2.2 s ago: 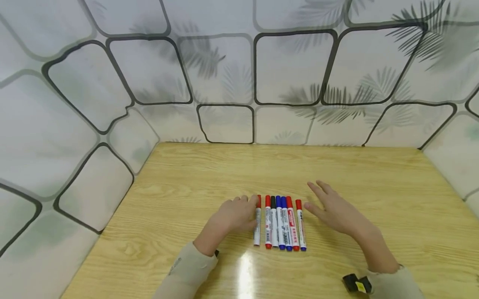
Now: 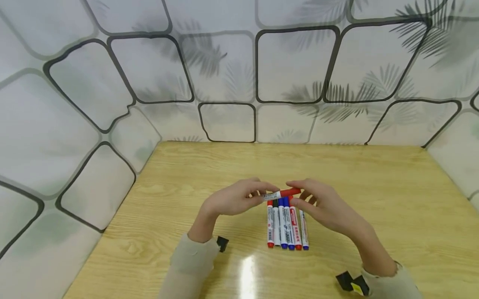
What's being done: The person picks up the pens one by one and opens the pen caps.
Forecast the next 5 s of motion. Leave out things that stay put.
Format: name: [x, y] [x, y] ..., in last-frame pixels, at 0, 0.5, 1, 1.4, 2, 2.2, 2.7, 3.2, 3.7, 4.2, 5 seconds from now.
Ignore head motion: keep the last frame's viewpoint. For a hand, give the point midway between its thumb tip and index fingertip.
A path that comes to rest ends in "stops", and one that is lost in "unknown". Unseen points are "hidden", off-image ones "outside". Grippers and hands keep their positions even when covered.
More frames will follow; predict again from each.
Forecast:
slim white marker with red tip: [270, 197] [269, 198] [265, 196] [248, 184] [249, 185] [248, 181] [246, 174] [231, 162] [215, 156] [196, 156] [190, 163]
slim red marker cap: [290, 192] [291, 196] [299, 193] [315, 185] [315, 186] [315, 186] [314, 187] [316, 187] [317, 188] [317, 188] [319, 191]
left hand: [272, 196] [273, 198] [264, 194] [248, 184] [251, 187] [249, 183] [247, 176] [232, 157] [217, 151] [198, 151] [193, 157]
right hand: [288, 194] [286, 199] [295, 193] [311, 186] [309, 187] [309, 187] [310, 188] [310, 189] [310, 189] [310, 190] [312, 192]

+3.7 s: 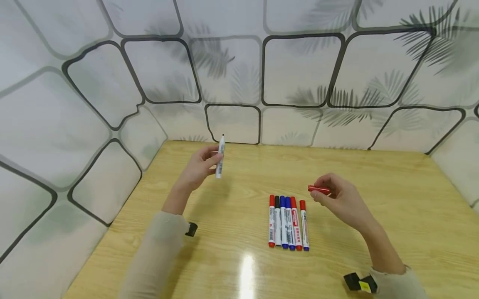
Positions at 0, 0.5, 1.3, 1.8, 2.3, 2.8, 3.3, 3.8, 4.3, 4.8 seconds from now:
slim white marker with red tip: [221, 156] [202, 155] [196, 162] [192, 165] stops
slim red marker cap: [319, 189] [319, 190] [321, 193] [324, 193] [324, 193] [323, 188] [328, 185] [336, 181] [341, 186] [348, 182]
left hand: [222, 151] [204, 150] [198, 157] [195, 161] [195, 163] [194, 163] [188, 162] [179, 160] [182, 156] [199, 157]
right hand: [312, 191] [312, 192] [314, 194] [316, 194] [318, 194] [319, 186] [327, 185] [333, 181] [340, 179] [348, 179]

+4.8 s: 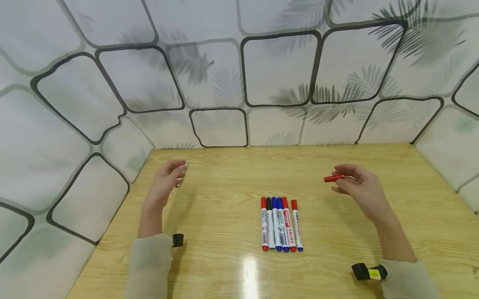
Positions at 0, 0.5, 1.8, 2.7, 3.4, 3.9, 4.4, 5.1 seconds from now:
slim red marker cap: [334, 178] [341, 170] [363, 170] [355, 171] stops
left hand: [185, 164] [189, 164] [193, 163] [192, 162] [191, 162] [191, 161] [199, 154] [214, 158]
right hand: [334, 175] [346, 172] [361, 171] [362, 175] [364, 173] [367, 164] [354, 159] [309, 171]

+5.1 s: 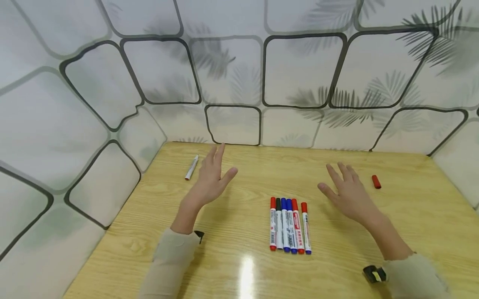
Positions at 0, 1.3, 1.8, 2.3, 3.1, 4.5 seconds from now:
thick white marker with red end: [273, 227] [273, 227] [273, 227] [272, 227] [267, 227] [261, 228]
left hand: [230, 155] [274, 191] [275, 215] [275, 222] [270, 221] [267, 224]
right hand: [323, 175] [302, 191] [302, 192] unknown

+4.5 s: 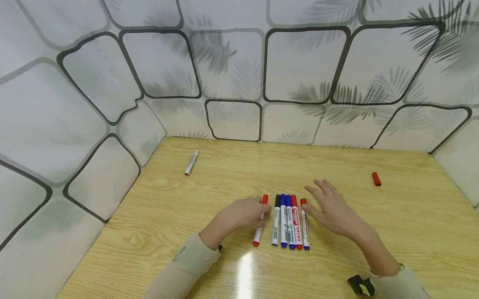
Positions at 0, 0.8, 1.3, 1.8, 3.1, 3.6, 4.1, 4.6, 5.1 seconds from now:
thick white marker with red end: [260, 224] [261, 213] [256, 218] [250, 211] [243, 186] [252, 183] [267, 189] [264, 191] [257, 195]
thick red marker cap: [265, 199] [272, 207] [268, 216] [265, 208] [265, 177] [271, 180] [280, 192] [280, 195] [278, 198]
left hand: [266, 220] [259, 218] [256, 217] [252, 210] [253, 184] [254, 184] [262, 186] [263, 192] [261, 198]

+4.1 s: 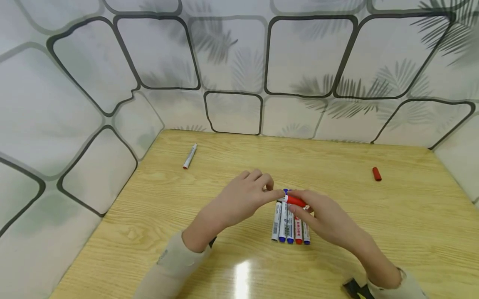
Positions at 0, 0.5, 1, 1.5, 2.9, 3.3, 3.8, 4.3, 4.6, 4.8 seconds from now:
thick white marker with red end: [281, 199] [279, 202] [272, 208] [272, 208] [242, 182] [243, 180] [217, 160] [199, 144] [193, 138] [190, 136]
thick red marker cap: [296, 202] [298, 205] [296, 209] [296, 208] [365, 181] [343, 187] [340, 191] stops
left hand: [275, 196] [277, 204] [275, 211] [275, 212] [242, 189] [242, 184] [220, 165] [202, 148] [195, 142] [191, 140]
right hand: [287, 202] [287, 208] [286, 210] [286, 210] [352, 186] [334, 192] [330, 194] stops

